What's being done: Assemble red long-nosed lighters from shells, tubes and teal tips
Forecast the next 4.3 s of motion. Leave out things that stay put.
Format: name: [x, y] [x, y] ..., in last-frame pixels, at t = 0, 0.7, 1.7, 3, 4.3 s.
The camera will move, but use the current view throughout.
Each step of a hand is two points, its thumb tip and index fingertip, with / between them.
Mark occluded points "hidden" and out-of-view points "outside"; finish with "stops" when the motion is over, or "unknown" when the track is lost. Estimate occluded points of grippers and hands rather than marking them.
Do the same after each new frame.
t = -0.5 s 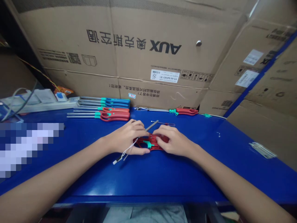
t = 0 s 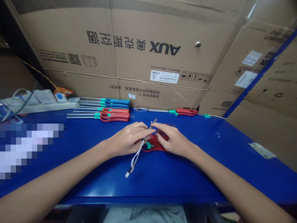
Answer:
metal lighter tube with white wires and black igniter: [142, 142] [148, 136] [144, 120] [144, 124] [144, 122]
left hand: [147, 138]/[159, 133] [145, 130]/[153, 121] [139, 122]/[140, 120] [141, 128]/[142, 125] [141, 126]/[144, 122]
right hand: [157, 134]/[149, 125] [158, 134]/[150, 126] [163, 128]/[163, 127] [164, 131]/[159, 131] [164, 131]/[160, 130]

